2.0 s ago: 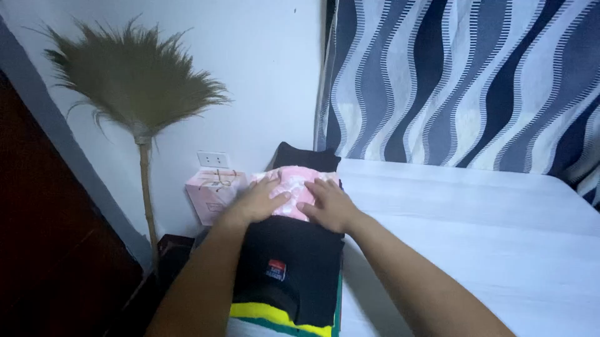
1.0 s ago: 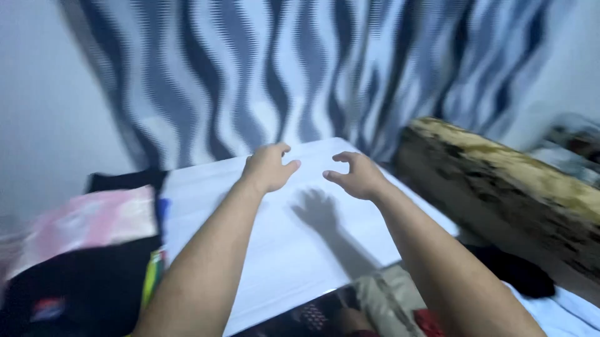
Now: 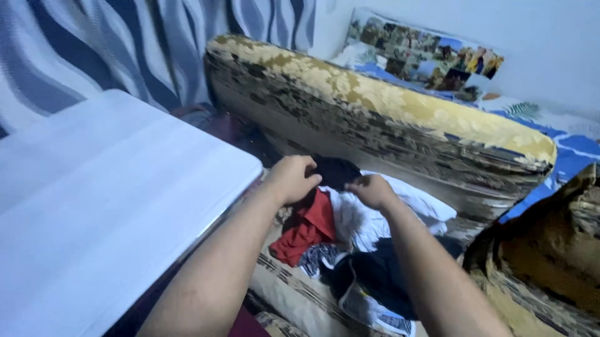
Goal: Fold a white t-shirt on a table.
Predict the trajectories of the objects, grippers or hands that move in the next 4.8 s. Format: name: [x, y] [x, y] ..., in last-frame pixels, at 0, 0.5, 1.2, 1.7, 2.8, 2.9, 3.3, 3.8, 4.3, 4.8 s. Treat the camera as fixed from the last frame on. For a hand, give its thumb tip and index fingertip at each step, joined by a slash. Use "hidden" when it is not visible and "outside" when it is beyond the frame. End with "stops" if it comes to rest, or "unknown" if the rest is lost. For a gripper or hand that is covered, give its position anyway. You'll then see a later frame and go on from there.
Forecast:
white t-shirt: [375, 213] [372, 198] [358, 192] [340, 169] [25, 200] outside outside outside outside outside
left hand: [319, 179]/[313, 166] [345, 217]/[340, 206] [346, 165]/[358, 164] [316, 156]/[313, 153] outside outside outside outside outside outside/[7, 253]
right hand: [345, 186]/[354, 186] [355, 213]/[357, 212] [363, 195]/[366, 170] [382, 152]/[371, 151] [123, 179]/[146, 148] [80, 228]/[90, 170] [66, 242]/[59, 207] [25, 225]/[33, 195] [60, 188]/[47, 182] [15, 207]/[4, 207]

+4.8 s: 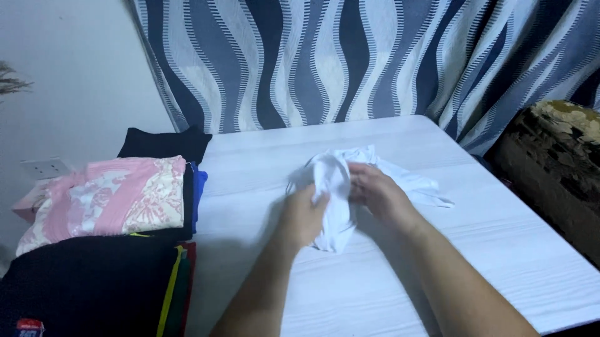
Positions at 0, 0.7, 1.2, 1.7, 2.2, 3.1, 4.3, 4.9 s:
white t-shirt: [339, 192] [333, 189] [327, 199] [320, 189] [320, 211] [329, 215] [323, 204] [318, 220]
left hand: [329, 196]/[324, 195] [251, 170]/[229, 153] [301, 180]/[293, 179] [239, 173]/[243, 173] [321, 197]/[314, 190] [313, 200]/[296, 186] [256, 156]/[263, 156] [294, 188]/[283, 186]
right hand: [364, 173]/[346, 165] [400, 159]/[392, 174] [362, 170]/[384, 144] [421, 148]/[416, 147] [333, 199]/[356, 167] [343, 216]/[361, 179] [370, 189]/[372, 177] [344, 217]/[335, 195]

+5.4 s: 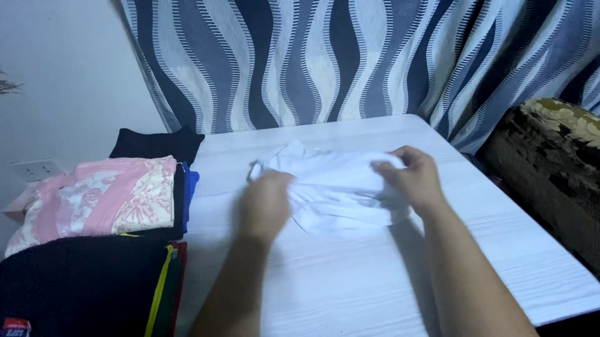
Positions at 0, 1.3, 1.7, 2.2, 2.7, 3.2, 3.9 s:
white t-shirt: [333, 187] [301, 187] [338, 180] [330, 192] [314, 181] [315, 182] [288, 163]
left hand: [279, 184]/[288, 177] [311, 181]/[325, 179] [282, 198]/[283, 188] [279, 197]/[270, 187] [302, 194]/[300, 198] [268, 149]/[278, 133] [123, 98]/[132, 73]
right hand: [375, 166]/[382, 163] [331, 203]/[329, 180] [424, 133]/[417, 138] [373, 185]/[389, 171] [343, 220]/[344, 205] [355, 183]/[354, 173] [417, 159]/[407, 137]

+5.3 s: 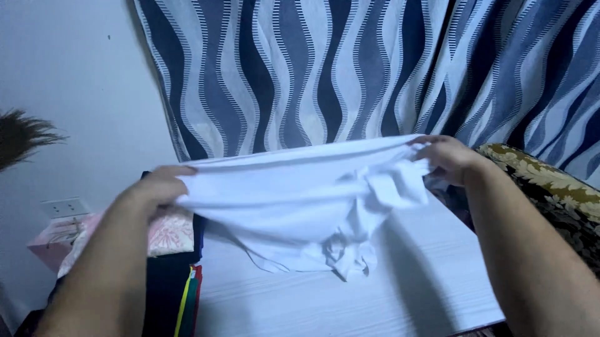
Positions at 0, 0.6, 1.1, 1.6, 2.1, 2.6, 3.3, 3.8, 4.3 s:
white t-shirt: [305, 204] [309, 187] [312, 195] [312, 196] [331, 218] [272, 205] [297, 220] [287, 222] [305, 209]
left hand: [191, 200]/[196, 176] [185, 164]/[189, 145] [162, 147]/[171, 151] [163, 155]/[171, 145] [325, 187]/[310, 146] [193, 113]/[208, 108] [194, 165]/[198, 164] [192, 182]/[196, 177] [192, 180]/[201, 165]
right hand: [414, 156]/[408, 144] [440, 108]/[446, 109] [453, 115]/[439, 122] [460, 131]/[459, 131] [341, 139]/[331, 135] [339, 222]/[345, 221] [420, 184]/[430, 183] [368, 229]/[383, 213] [413, 171]/[412, 176]

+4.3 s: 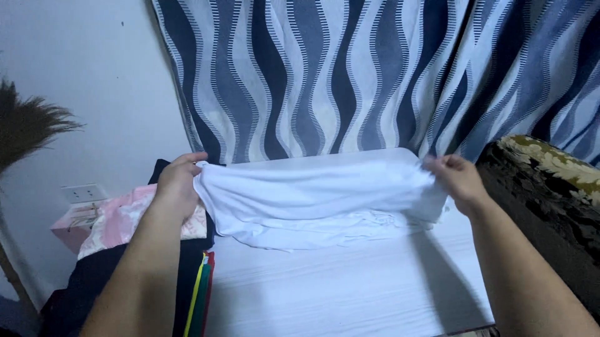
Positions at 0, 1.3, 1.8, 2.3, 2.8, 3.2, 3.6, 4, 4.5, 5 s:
white t-shirt: [314, 201] [335, 225] [334, 223] [325, 195] [299, 219] [303, 205] [305, 207] [337, 171] [336, 177] [333, 172]
left hand: [198, 170]/[208, 156] [328, 192]/[334, 198] [340, 199]/[341, 203] [200, 151]/[203, 151] [190, 164]/[201, 151] [169, 165]/[184, 157] [158, 161]/[162, 150] [196, 159]/[196, 149] [171, 134]/[170, 132] [178, 136]/[172, 137]
right hand: [428, 161]/[427, 167] [358, 225]/[358, 225] [345, 211]/[345, 216] [459, 142]/[441, 146] [395, 211]/[388, 192] [422, 190]/[439, 180] [430, 208]/[444, 202] [495, 106]/[522, 65] [491, 124]/[507, 115] [496, 96]/[472, 113]

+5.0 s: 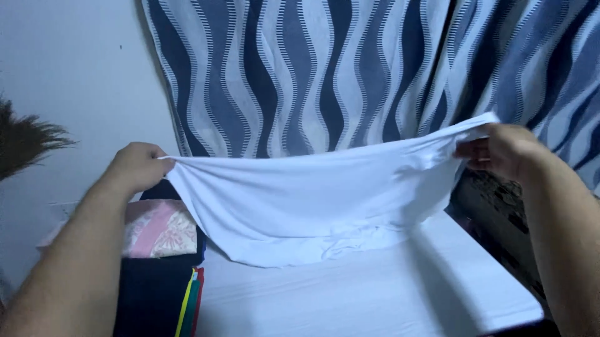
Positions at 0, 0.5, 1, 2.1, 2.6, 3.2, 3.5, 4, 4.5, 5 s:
white t-shirt: [323, 198] [318, 225] [320, 152] [336, 222] [336, 226] [327, 220] [326, 223] [328, 227] [333, 227] [336, 226]
left hand: [168, 162]/[163, 163] [209, 187]/[203, 193] [151, 136]/[153, 127] [228, 272]/[229, 267] [234, 289]/[232, 280] [389, 262]/[384, 259] [431, 260]/[421, 255] [412, 232]/[407, 225] [401, 243]/[397, 238] [434, 281]/[435, 268]
right hand: [479, 125]/[458, 140] [402, 193]/[399, 180] [497, 96]/[473, 96] [446, 257]/[449, 235] [450, 256]/[458, 242] [461, 245]/[467, 246] [471, 249]/[472, 238] [458, 261]/[453, 254] [470, 256]/[476, 257] [524, 279]/[524, 278]

